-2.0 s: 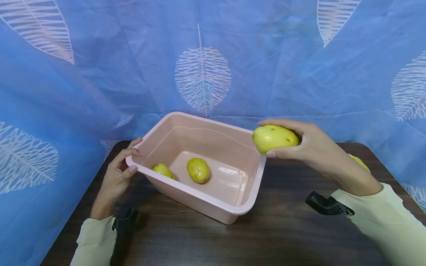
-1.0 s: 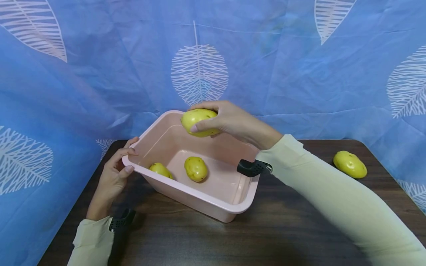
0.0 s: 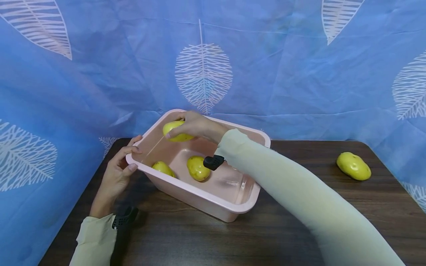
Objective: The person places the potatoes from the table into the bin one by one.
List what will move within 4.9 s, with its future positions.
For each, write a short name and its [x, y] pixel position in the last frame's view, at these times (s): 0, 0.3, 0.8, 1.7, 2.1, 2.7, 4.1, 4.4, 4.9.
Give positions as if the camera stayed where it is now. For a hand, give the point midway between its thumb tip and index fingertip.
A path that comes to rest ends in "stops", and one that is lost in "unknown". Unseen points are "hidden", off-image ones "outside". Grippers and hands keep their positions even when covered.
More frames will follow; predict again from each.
yellow potato with dark spots: [178, 131] [176, 134] [186, 164] stops
right hand: [174, 129] [172, 134] [177, 133] [184, 127] [190, 125] [220, 126] [347, 150] [353, 156] [350, 157]

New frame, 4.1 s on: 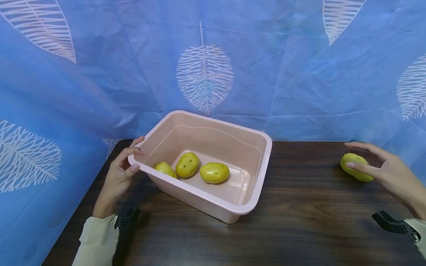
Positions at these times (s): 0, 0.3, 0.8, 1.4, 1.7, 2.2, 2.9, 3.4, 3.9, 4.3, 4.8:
smooth yellow potato: [357, 167] [357, 167] [357, 167] [355, 165] [355, 165] [355, 165] [339, 156] [321, 150] [296, 138] [255, 136] [216, 138]
right hand: [350, 152] [357, 157] [354, 159] [354, 159] [355, 159] [354, 158] [337, 148] [322, 142] [295, 132] [253, 130] [213, 133]

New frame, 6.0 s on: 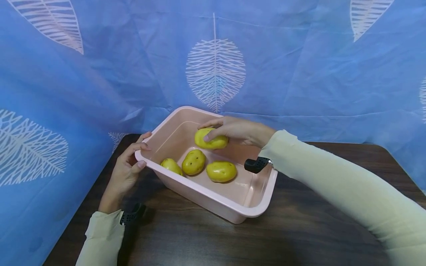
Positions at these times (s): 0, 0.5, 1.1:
smooth yellow potato: [212, 138] [208, 154] [208, 154]

